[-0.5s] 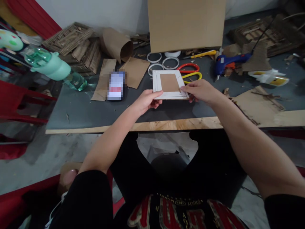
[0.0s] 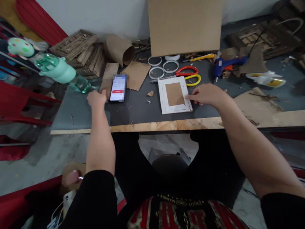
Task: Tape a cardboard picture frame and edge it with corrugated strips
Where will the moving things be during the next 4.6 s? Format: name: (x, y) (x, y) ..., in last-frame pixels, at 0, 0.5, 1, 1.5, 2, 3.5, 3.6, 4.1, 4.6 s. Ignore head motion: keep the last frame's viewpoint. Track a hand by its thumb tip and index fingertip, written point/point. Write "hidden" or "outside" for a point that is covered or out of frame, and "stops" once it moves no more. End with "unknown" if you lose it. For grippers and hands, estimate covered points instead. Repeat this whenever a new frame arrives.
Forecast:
white-edged cardboard picture frame: (174, 95) (167, 97) stops
scissors with yellow and red handles: (178, 76) (178, 76) (178, 76) (185, 79) (208, 49) (176, 102) (176, 102) (179, 103) (179, 104)
long corrugated cardboard sheet: (99, 79) (91, 77) (145, 57) (149, 66) (154, 64) (142, 69) (141, 66) (146, 71) (146, 71)
right hand: (186, 97)/(194, 102) (196, 79)/(192, 77) (190, 82)/(187, 72) (191, 90)/(191, 84) (194, 73)/(196, 72) (180, 115)/(182, 116) (181, 115)/(182, 116) (180, 116)/(183, 116) (173, 113)/(185, 115)

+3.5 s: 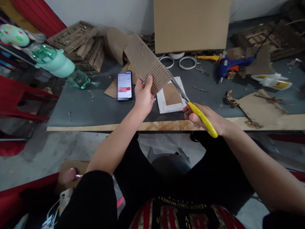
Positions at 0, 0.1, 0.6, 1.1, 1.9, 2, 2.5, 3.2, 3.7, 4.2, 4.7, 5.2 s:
scissors with yellow and red handles: (187, 102) (188, 102) (188, 103) (188, 104) (187, 105) (187, 105) (189, 104) (191, 105) stops
long corrugated cardboard sheet: (147, 65) (146, 61) (151, 67) (151, 67) (148, 63) (148, 65) (150, 66) (126, 54) (131, 55) (139, 61) stops
left hand: (149, 66)/(148, 68) (152, 67)/(150, 71) (151, 69)/(150, 70) (155, 71)/(152, 74) (154, 76)/(152, 77) (155, 76)/(152, 77) (152, 72)/(151, 76) (154, 70)/(148, 68) (157, 74)/(151, 72) (149, 66)/(148, 70) (154, 69)/(150, 68) (154, 69)/(150, 71)
right hand: (186, 116)/(186, 116) (187, 115)/(185, 116) (186, 117)/(186, 117) (178, 114)/(189, 116) (175, 109)/(190, 118) (175, 109)/(189, 118) (177, 108)/(191, 118) (179, 111)/(196, 116) (177, 110)/(196, 118) unknown

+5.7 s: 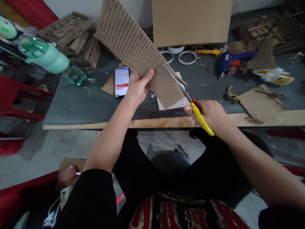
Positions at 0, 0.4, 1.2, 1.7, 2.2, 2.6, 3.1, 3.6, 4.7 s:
long corrugated cardboard sheet: (143, 57) (150, 62) (150, 69) (154, 72) (155, 73) (158, 75) (159, 76) (163, 77) (173, 96)
left hand: (156, 68)/(151, 70) (162, 73)/(158, 75) (150, 64)/(146, 67) (156, 69)/(151, 71) (159, 73)/(152, 73) (163, 76)/(157, 76) (165, 78)/(159, 77) (169, 81)/(161, 76) (167, 77)/(155, 70)
right hand: (178, 105)/(192, 116) (178, 108)/(190, 114) (184, 109)/(193, 113) (191, 111)/(190, 113) stops

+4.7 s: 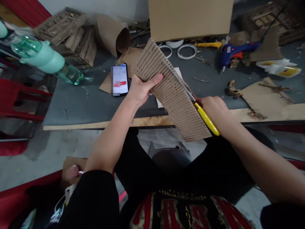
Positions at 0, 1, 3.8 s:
scissors with yellow and red handles: hidden (195, 103) (190, 73)
long corrugated cardboard sheet: (172, 92) (177, 99) (113, 62)
left hand: (165, 73)/(153, 66) (173, 77)/(163, 76) (161, 80)/(163, 83)

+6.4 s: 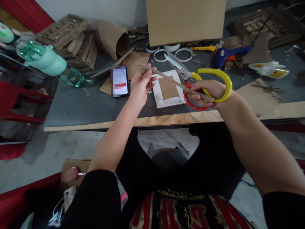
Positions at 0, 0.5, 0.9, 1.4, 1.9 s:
scissors with yellow and red handles: (190, 75) (188, 74) (183, 82) (175, 92) (175, 93)
thin corrugated cardboard strip: (174, 82) (169, 85) (174, 93) stops
left hand: (150, 71)/(152, 64) (156, 72)/(157, 71) (166, 79)/(165, 80) (160, 75)/(159, 79) (160, 78)/(155, 78)
right hand: (188, 92)/(197, 94) (178, 83)/(187, 90) unknown

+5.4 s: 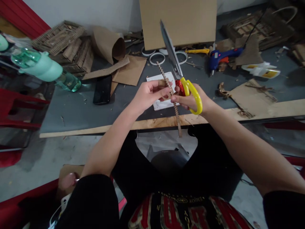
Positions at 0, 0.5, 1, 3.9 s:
scissors with yellow and red handles: hidden (186, 71) (205, 62) hidden
thin corrugated cardboard strip: (173, 97) (161, 95) (160, 91) (169, 92)
left hand: (175, 85)/(171, 86) (164, 92)/(163, 98) (161, 95)/(161, 95) (140, 94)/(145, 90)

